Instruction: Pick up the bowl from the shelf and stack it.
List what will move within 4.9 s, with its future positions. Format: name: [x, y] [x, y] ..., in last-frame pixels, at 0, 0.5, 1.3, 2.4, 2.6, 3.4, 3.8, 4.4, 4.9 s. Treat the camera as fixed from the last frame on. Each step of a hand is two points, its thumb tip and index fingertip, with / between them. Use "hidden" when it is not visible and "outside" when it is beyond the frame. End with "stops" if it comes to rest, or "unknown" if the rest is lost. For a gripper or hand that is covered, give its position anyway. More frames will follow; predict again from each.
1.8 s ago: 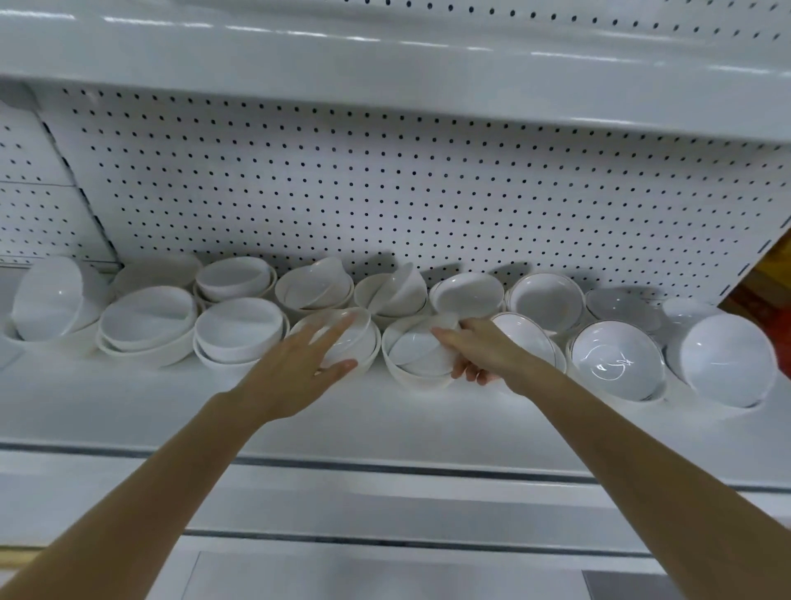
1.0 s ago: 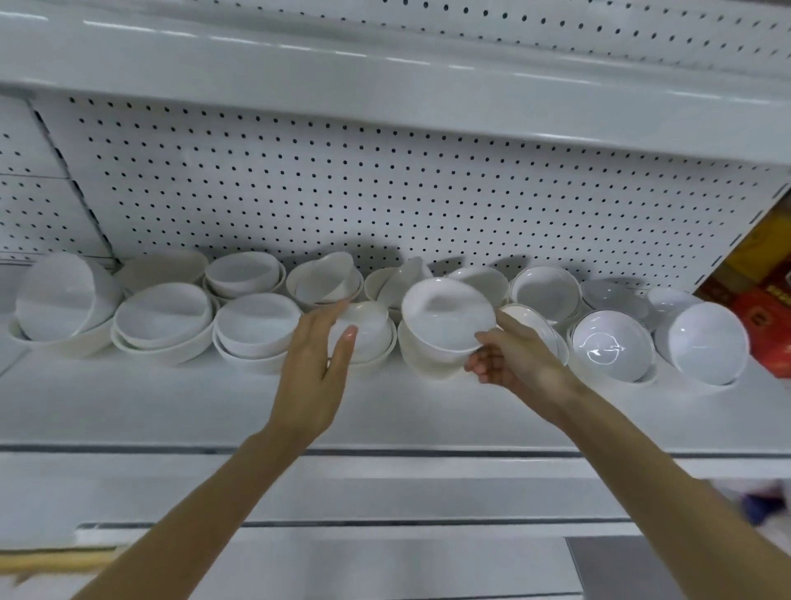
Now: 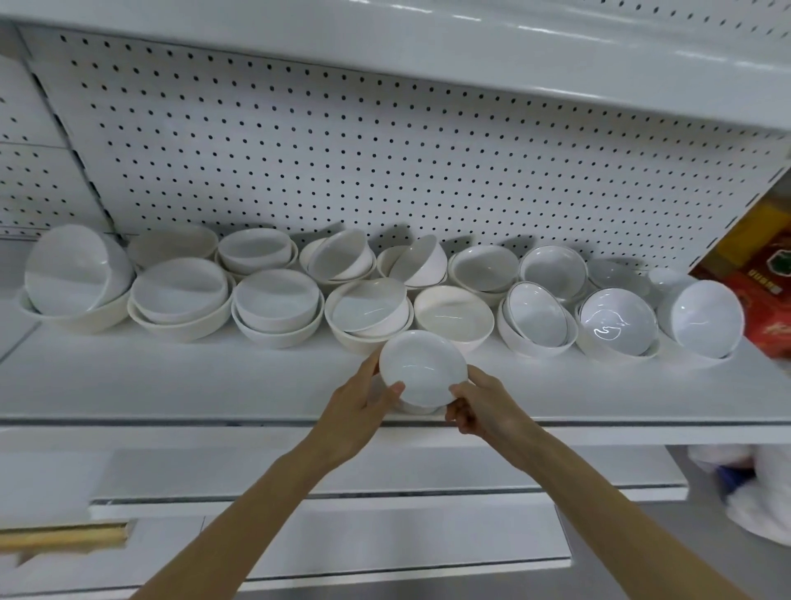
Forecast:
small white bowl: [423, 370] [422, 374] [426, 404] stops
small white bowl: [370, 308] [370, 308] [371, 309] [428, 339] [429, 347] [426, 363] [420, 363] [424, 358] [453, 378]
left hand: [403, 377]/[395, 338] [402, 379]/[393, 345] [346, 355]/[339, 317] [395, 337]/[383, 305] [395, 347]/[382, 314] [398, 368]/[382, 332] [398, 374]/[387, 342] [392, 347]/[403, 338] [394, 335]/[413, 325]
right hand: [451, 390]/[437, 372] [445, 378]/[441, 377] [390, 291]/[393, 305] [463, 347]/[451, 329] [463, 349]/[454, 321] [460, 360]/[450, 336] [461, 358]/[457, 342] [448, 279]/[451, 280] [421, 247]/[437, 247]

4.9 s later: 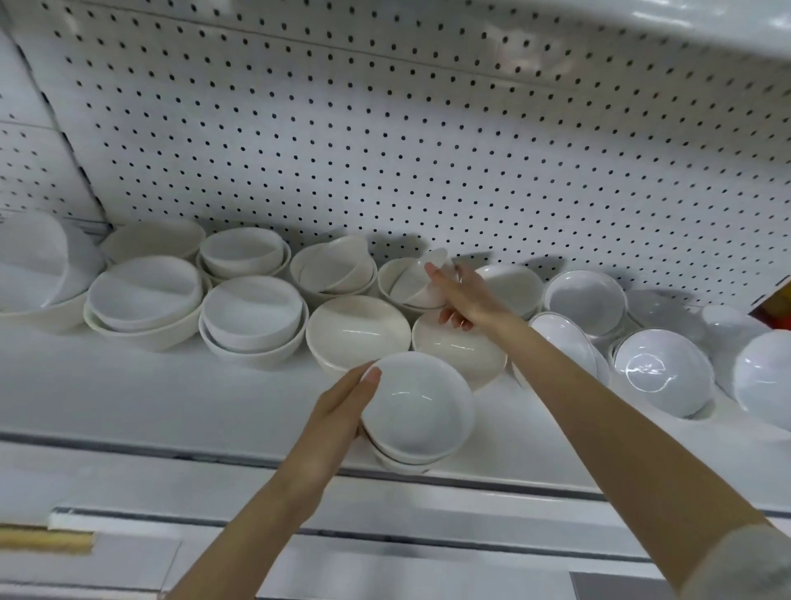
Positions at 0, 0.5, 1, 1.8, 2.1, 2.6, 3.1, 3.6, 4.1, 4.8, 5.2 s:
small white bowl: [420, 280] [419, 278] [426, 255] [427, 358] [422, 370] [422, 388] [421, 393] [422, 394] [425, 444] stops
small white bowl: [510, 288] [510, 288] [510, 288] [510, 288] [510, 288] [510, 288] [510, 288] [510, 288] [499, 292] [501, 279] [493, 243]
left hand: [377, 371]/[402, 360] [361, 363]/[392, 361] [320, 332]/[344, 344] [390, 344]/[406, 324] [381, 362]/[390, 340] [384, 385]/[383, 351] [386, 384]/[388, 354] [377, 364]/[381, 341] [373, 352]/[390, 335] [368, 357]/[388, 335] [359, 338]/[377, 317]
right hand: [427, 263]/[447, 263] [442, 282]/[439, 281] [459, 272]/[447, 264] [472, 369]/[450, 338] [466, 374]/[447, 338] [467, 389]/[448, 353] [469, 389]/[446, 364] [533, 290]/[534, 275] [507, 277]/[507, 263] [520, 257]/[517, 251] [517, 221]/[510, 210]

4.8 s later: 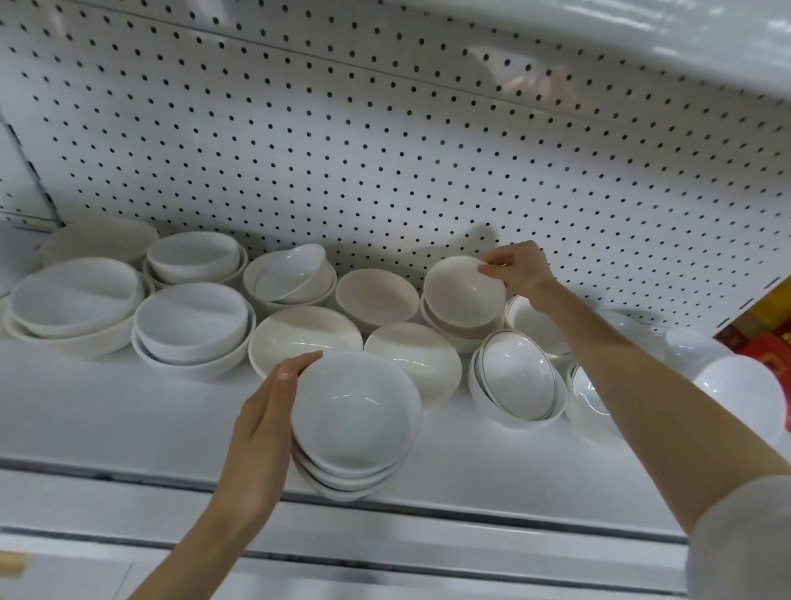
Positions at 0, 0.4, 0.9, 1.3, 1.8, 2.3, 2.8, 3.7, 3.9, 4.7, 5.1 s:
small white bowl: [463, 293] [443, 261] [364, 374] [346, 397] [351, 400] [357, 403] [360, 399] [370, 402] stops
small white bowl: [293, 273] [293, 273] [293, 273] [293, 273] [293, 273] [293, 273] [293, 273] [288, 275] [287, 275] [297, 247] [330, 247]
left hand: [289, 375]/[326, 350] [281, 354]/[311, 331] [311, 322]/[320, 276] [289, 362]/[316, 325] [296, 375]/[319, 339] [300, 391]/[316, 347] [305, 378]/[325, 354] [273, 350]/[309, 337] [244, 335]/[275, 321] [221, 310]/[243, 292] [245, 269]/[237, 220]
right hand: [483, 272]/[482, 265] [469, 235]/[464, 224] [401, 313]/[398, 301] [384, 336]/[384, 329] [382, 349]/[384, 338] [384, 352]/[383, 345] [374, 371]/[367, 327] [301, 266]/[312, 276] [300, 264]/[312, 276] [333, 251]/[324, 246] [385, 256]/[370, 255]

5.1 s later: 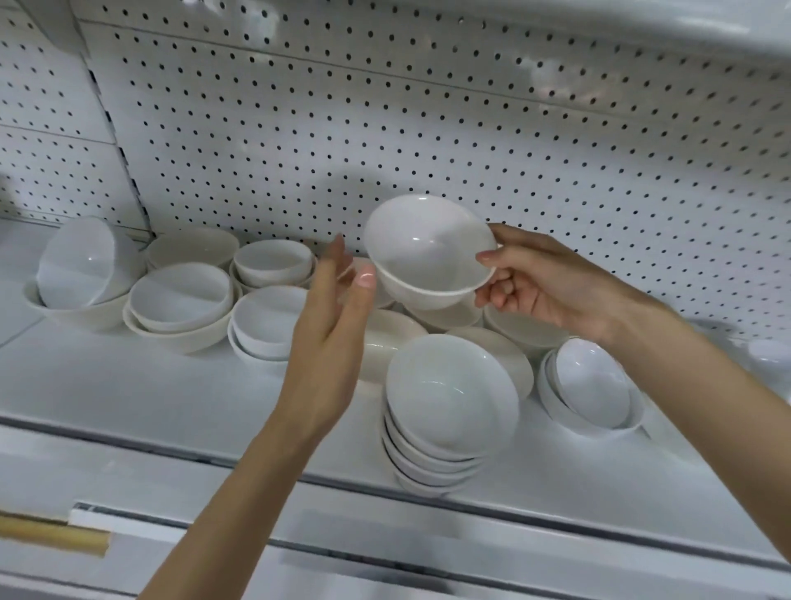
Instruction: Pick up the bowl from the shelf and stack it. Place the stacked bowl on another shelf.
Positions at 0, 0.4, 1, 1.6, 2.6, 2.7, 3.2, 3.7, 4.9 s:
small white bowl: [426, 489] [426, 489] [426, 489] [426, 489] [418, 497] [423, 507] outside hidden hidden
small white bowl: [431, 478] [431, 478] [431, 478] [431, 478] [425, 485] [429, 494] outside hidden hidden
small white bowl: [438, 465] [438, 465] [438, 465] [438, 465] [431, 471] [436, 481] outside hidden hidden
small white bowl: [451, 397] [451, 397] [451, 397] [451, 397] [437, 455] [443, 465] outside hidden hidden
small white bowl: [429, 250] [466, 312] [471, 378] [469, 394] [459, 393] [469, 400] outside hidden hidden
left hand: [362, 269]/[342, 226] [414, 306]/[394, 251] [407, 383]/[405, 322] [405, 386]/[408, 333] [414, 393]/[411, 339] [426, 407]/[419, 340] outside/[769, 535] unknown
right hand: [474, 260]/[463, 258] [508, 322]/[482, 298] [503, 419]/[483, 325] [490, 435]/[486, 344] [497, 429]/[508, 379] [508, 441]/[522, 390] outside unknown

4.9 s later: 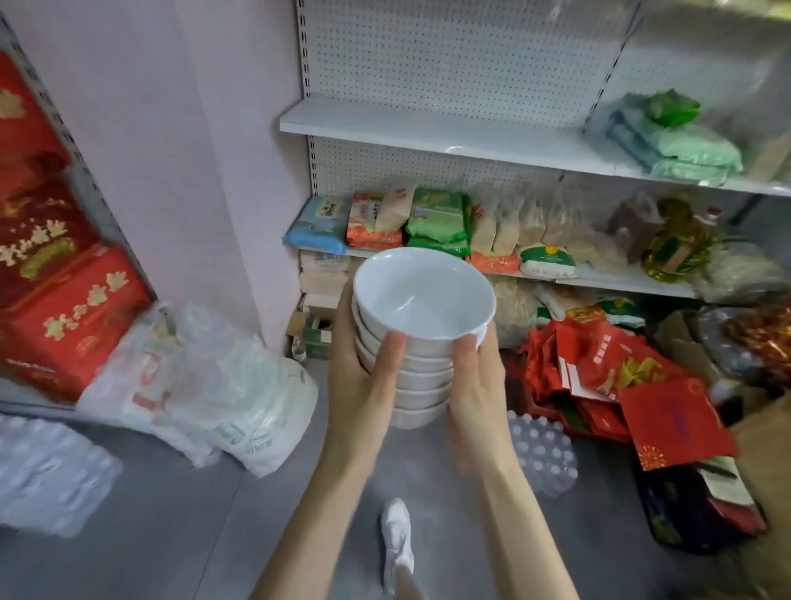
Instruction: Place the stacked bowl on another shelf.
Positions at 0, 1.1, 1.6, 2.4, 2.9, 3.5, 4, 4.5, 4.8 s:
small white bowl: [415, 417] [438, 120] [439, 106] [435, 109] [434, 111] [429, 123] [417, 117] [397, 106] [394, 107]
small white bowl: [418, 400] [439, 112] [440, 99] [436, 103] [434, 105] [431, 115] [419, 110] [399, 98] [396, 99]
small white bowl: [419, 381] [441, 103] [442, 91] [437, 95] [435, 96] [432, 106] [420, 101] [400, 90] [397, 91]
small white bowl: [421, 362] [442, 93] [443, 81] [438, 86] [437, 87] [434, 96] [422, 91] [401, 81] [398, 81]
small white bowl: [424, 299] [445, 71] [445, 63] [438, 72] [437, 74] [435, 81] [423, 79] [401, 70] [398, 71]
left hand: [404, 327]/[367, 268] [438, 77]/[425, 86] [441, 68]/[429, 76] [434, 79]/[420, 84] [433, 77]/[418, 85] [413, 86]/[406, 87] [397, 110]/[387, 109] [397, 116]/[387, 125] [397, 114]/[387, 120]
right hand: [457, 322]/[464, 281] [451, 81]/[458, 85] [447, 78]/[451, 87] [442, 81]/[445, 92] [441, 90]/[443, 93] [423, 115]/[440, 109] [414, 116]/[428, 104] [391, 104]/[406, 95] [391, 106]/[405, 97]

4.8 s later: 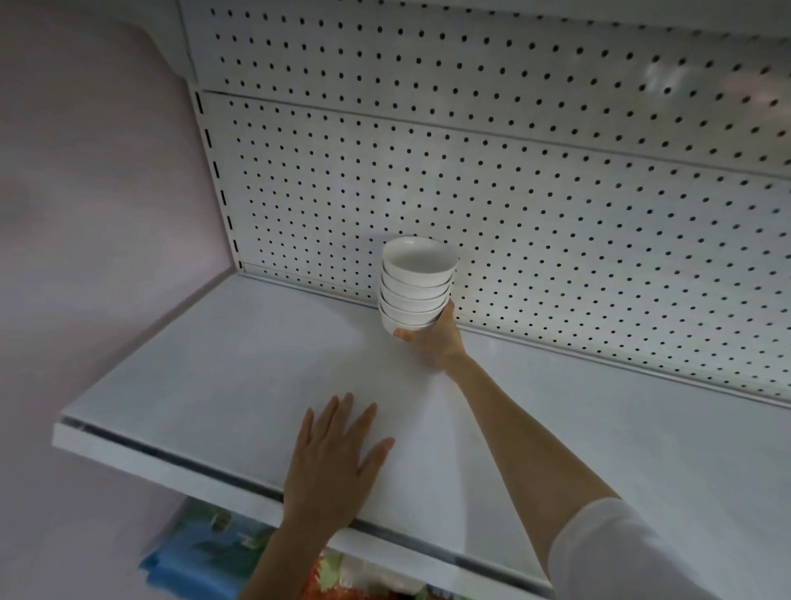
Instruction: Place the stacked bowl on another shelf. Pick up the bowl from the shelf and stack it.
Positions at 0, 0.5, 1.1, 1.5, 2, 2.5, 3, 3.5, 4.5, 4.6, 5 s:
left hand: [387, 437]/[371, 401] [385, 442]/[366, 398] outside unknown
right hand: [396, 335]/[436, 301] [407, 356]/[449, 311] outside/[175, 490] unknown

